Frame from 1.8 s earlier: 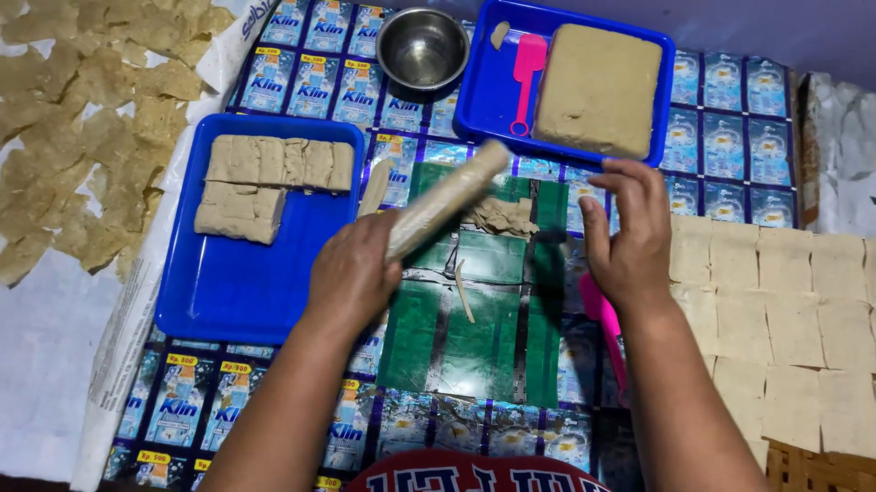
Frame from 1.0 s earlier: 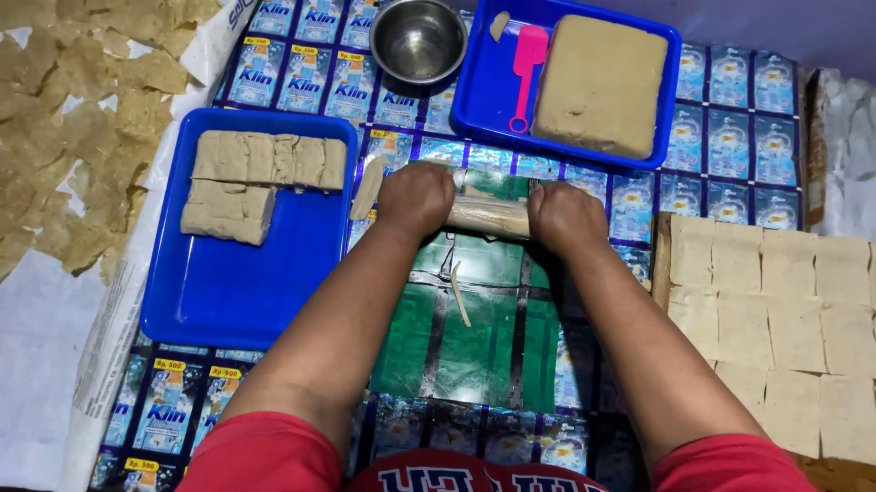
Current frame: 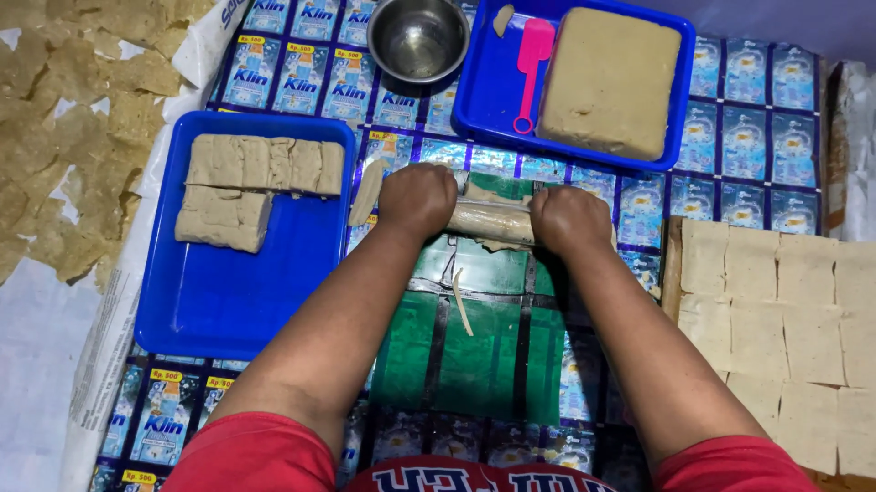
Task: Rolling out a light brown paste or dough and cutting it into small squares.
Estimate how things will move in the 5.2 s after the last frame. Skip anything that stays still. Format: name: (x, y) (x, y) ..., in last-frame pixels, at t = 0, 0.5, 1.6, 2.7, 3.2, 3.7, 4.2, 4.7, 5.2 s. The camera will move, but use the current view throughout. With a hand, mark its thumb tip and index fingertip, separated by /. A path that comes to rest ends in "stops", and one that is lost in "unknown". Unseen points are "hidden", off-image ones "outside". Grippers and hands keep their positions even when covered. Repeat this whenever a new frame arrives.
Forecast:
pale rolling pin: (490, 220) (494, 222) (491, 237) (489, 217) (488, 235) (492, 260) (486, 289) (494, 251) (480, 324)
left hand: (449, 174)/(440, 191) (449, 178)/(441, 193) (451, 203)/(449, 176) (445, 158)/(436, 129) (450, 210)/(450, 178) (455, 214)/(443, 173) (444, 265)/(443, 231) (453, 199)/(447, 167) (452, 289)/(449, 270)
right hand: (543, 192)/(550, 215) (546, 193)/(556, 212) (536, 205)/(550, 169) (531, 163)/(545, 127) (529, 220)/(539, 184) (536, 213)/(554, 183) (531, 275)/(539, 239) (543, 207)/(553, 170) (532, 311)/(535, 291)

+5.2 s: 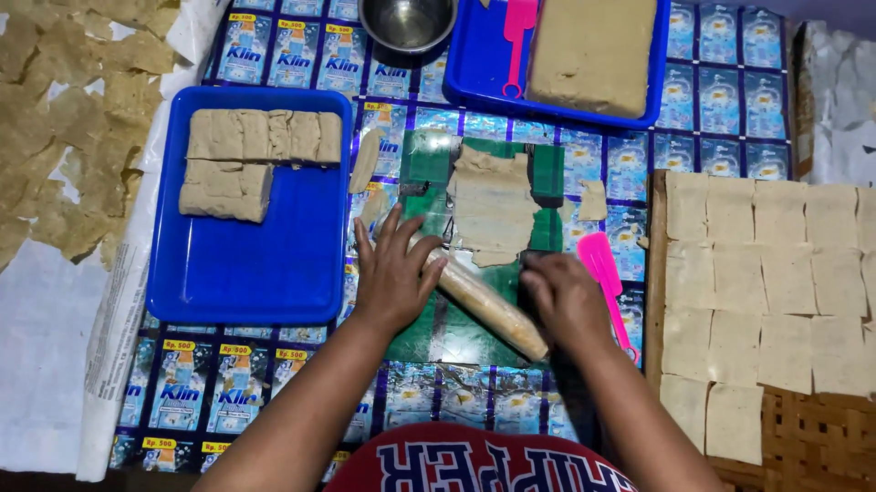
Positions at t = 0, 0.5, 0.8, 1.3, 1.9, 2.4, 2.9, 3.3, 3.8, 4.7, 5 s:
pale rolling pin: (472, 294) (445, 340) (441, 336) (439, 333) (442, 334) (480, 210) (469, 227) (465, 244) (467, 198) (471, 199) (472, 183)
small dough scrap: (593, 200) (594, 196) (519, 201) (459, 223) hidden hidden hidden hidden hidden hidden hidden
left hand: (443, 261)/(439, 242) (429, 306)/(426, 293) (430, 303)/(427, 288) (427, 301)/(426, 285) (416, 337)/(426, 283) (465, 227)/(447, 188) (424, 205)/(419, 176) (429, 237)/(418, 201) (427, 155)/(420, 127) (435, 163)/(426, 133) (432, 124)/(420, 91)
right hand: (523, 281)/(526, 261) (599, 211)/(610, 211) (519, 204)/(530, 199) (461, 232)/(464, 238) (478, 334)/(483, 308) (525, 185)/(542, 194) (518, 206)/(528, 174) (506, 243)/(533, 204) (513, 159)/(525, 125) (513, 173)/(535, 140) (512, 134)/(530, 92)

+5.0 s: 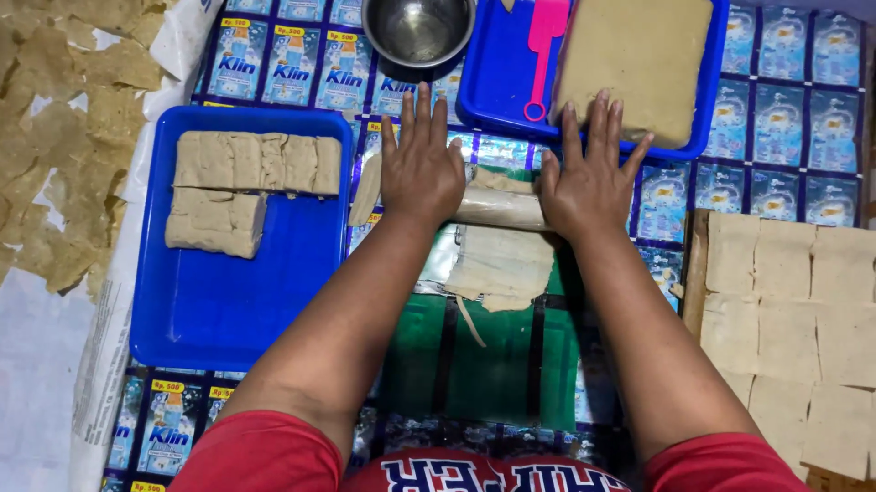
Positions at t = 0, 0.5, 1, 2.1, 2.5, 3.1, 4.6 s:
pale rolling pin: (498, 208) (491, 239) (507, 262) (444, 236) (417, 241) (422, 234) (423, 237)
pink plastic spatula: (656, 384) (656, 384) hidden (644, 349) (606, 402) (542, 383) (606, 341)
left hand: (455, 141)/(442, 102) (447, 226)/(439, 189) (468, 191)/(461, 158) (442, 330)/(405, 287) (439, 326)/(417, 280) (442, 322)/(422, 282) (443, 323)/(428, 283)
right hand: (546, 154)/(570, 106) (539, 238)/(564, 196) (573, 196)/(590, 163) (621, 317)/(658, 302) (598, 302)/(615, 305) (551, 297)/(566, 297) (574, 278)/(558, 272)

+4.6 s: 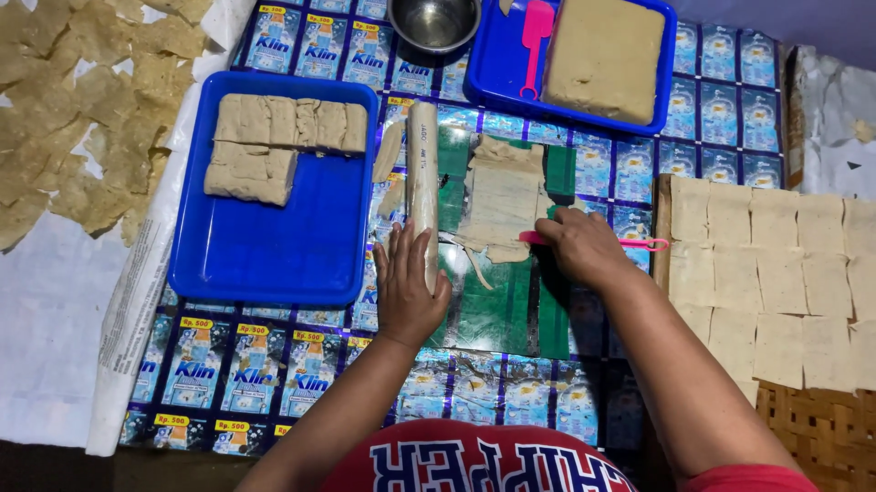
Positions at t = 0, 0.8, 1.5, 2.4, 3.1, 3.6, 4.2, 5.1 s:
pink plastic spatula: (589, 242) (514, 245) (519, 303) (478, 281) (474, 257) (512, 219) (618, 216) (535, 188)
right hand: (551, 236)/(537, 234) (507, 239)/(520, 238) (513, 262)/(520, 271) (478, 246)/(490, 247) (476, 219)/(488, 217) (500, 191)/(509, 188) (573, 201)/(576, 207) (488, 190)/(490, 186)

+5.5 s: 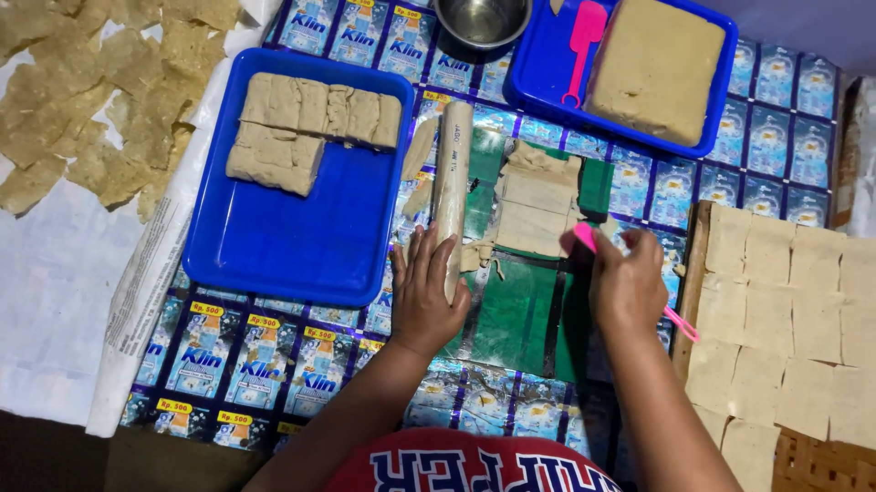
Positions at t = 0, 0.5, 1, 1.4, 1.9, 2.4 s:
pink plastic spatula: (631, 280) (632, 264) (603, 236) (621, 233) (579, 287) (536, 264)
left hand: (460, 279)/(456, 236) (460, 282)/(455, 240) (463, 284)/(458, 242) (460, 285)/(456, 244) (474, 292)/(470, 244) (503, 196)/(525, 216)
right hand: (598, 252)/(595, 242) (591, 233)/(582, 222) (593, 229)/(604, 227) (618, 228)/(619, 237) (564, 266)/(567, 283) (536, 277)/(544, 270)

